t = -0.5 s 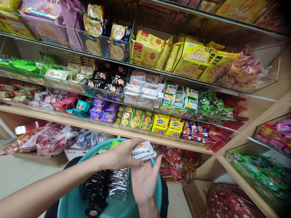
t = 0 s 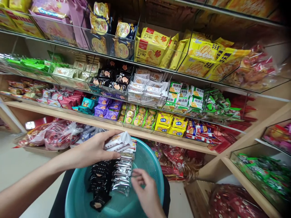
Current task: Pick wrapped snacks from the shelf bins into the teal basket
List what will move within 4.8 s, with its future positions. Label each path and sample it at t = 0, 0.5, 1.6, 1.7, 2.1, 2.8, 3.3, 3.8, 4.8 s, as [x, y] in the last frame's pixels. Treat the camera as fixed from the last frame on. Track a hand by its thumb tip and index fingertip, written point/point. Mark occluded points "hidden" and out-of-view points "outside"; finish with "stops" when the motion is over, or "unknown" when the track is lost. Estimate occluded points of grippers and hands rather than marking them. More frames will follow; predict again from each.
stack of white biscuit packets: [118, 142] [76, 146] [70, 158] [69, 159] [60, 157] [113, 206] [125, 205] [123, 209] [111, 197]
black snack packet: [98, 204] [94, 207] [87, 195] [87, 195] [87, 195] [136, 174] [145, 178] [144, 182] [143, 179]
left hand: [122, 155]/[125, 134] [91, 156]/[95, 136] [82, 170]/[88, 147] [80, 169]/[87, 148] [70, 166]/[77, 146] outside/[121, 206] [123, 201]/[125, 196] [123, 203]/[127, 194] [129, 216]/[127, 214]
right hand: [134, 178]/[134, 171] [100, 206]/[103, 200] [115, 147]/[115, 153] [115, 150]/[115, 157] [109, 183]/[110, 194] [148, 174]/[149, 183] [153, 178]/[152, 185] [154, 181]/[153, 191] [152, 179]/[152, 189]

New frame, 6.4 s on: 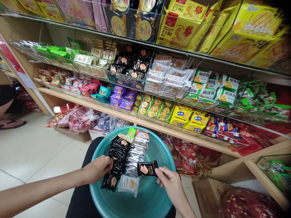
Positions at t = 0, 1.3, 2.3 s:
black snack packet: [147, 169] [130, 170] [122, 184]
left hand: [108, 166]/[109, 172] [104, 171]/[111, 170] [119, 166]/[119, 169]
right hand: [155, 169]/[155, 177] [136, 167]/[141, 179] [129, 177]/[133, 188]

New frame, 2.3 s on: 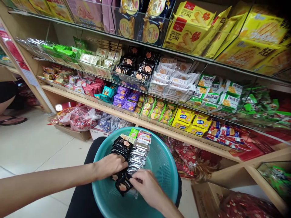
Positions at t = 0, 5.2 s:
left hand: [121, 167]/[121, 169] [173, 98]/[169, 96]
right hand: [131, 178]/[135, 189] [177, 136]/[174, 127]

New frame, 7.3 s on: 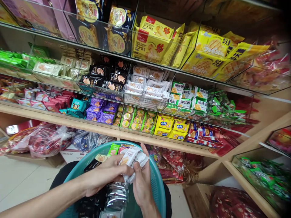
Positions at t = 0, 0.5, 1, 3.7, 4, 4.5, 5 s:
stack of white biscuit packets: [133, 163] [132, 163] [130, 160] outside outside outside outside
left hand: [133, 172]/[136, 167] [131, 167]/[135, 164] [133, 174]/[134, 164] outside/[126, 213] outside outside outside/[127, 200]
right hand: [137, 161]/[145, 146] [141, 160]/[142, 149] [138, 163]/[139, 150] [128, 207]/[129, 180] outside/[111, 197] outside/[119, 187] [137, 216]/outside

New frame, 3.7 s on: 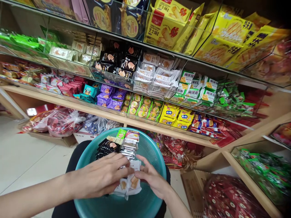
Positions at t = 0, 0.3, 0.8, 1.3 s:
stack of white biscuit packets: [129, 181] [129, 205] [130, 199] [127, 187]
left hand: [119, 181]/[135, 176] [130, 193]/[152, 191] [128, 187]/[148, 183] [120, 194]/[133, 172]
right hand: [136, 173]/[136, 156] [128, 191]/[122, 166] [129, 184]/[127, 161] [142, 182]/[141, 188]

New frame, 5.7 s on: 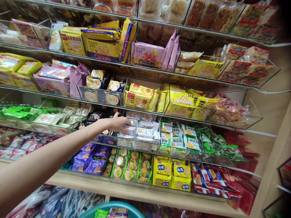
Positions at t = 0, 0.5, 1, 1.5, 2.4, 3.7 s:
small bunch of white biscuit packets: [131, 124] [131, 119] [127, 211] outside outside outside
left hand: [129, 133]/[129, 130] [130, 122]/[128, 120] [130, 211]/[127, 203] outside outside outside/[85, 208]

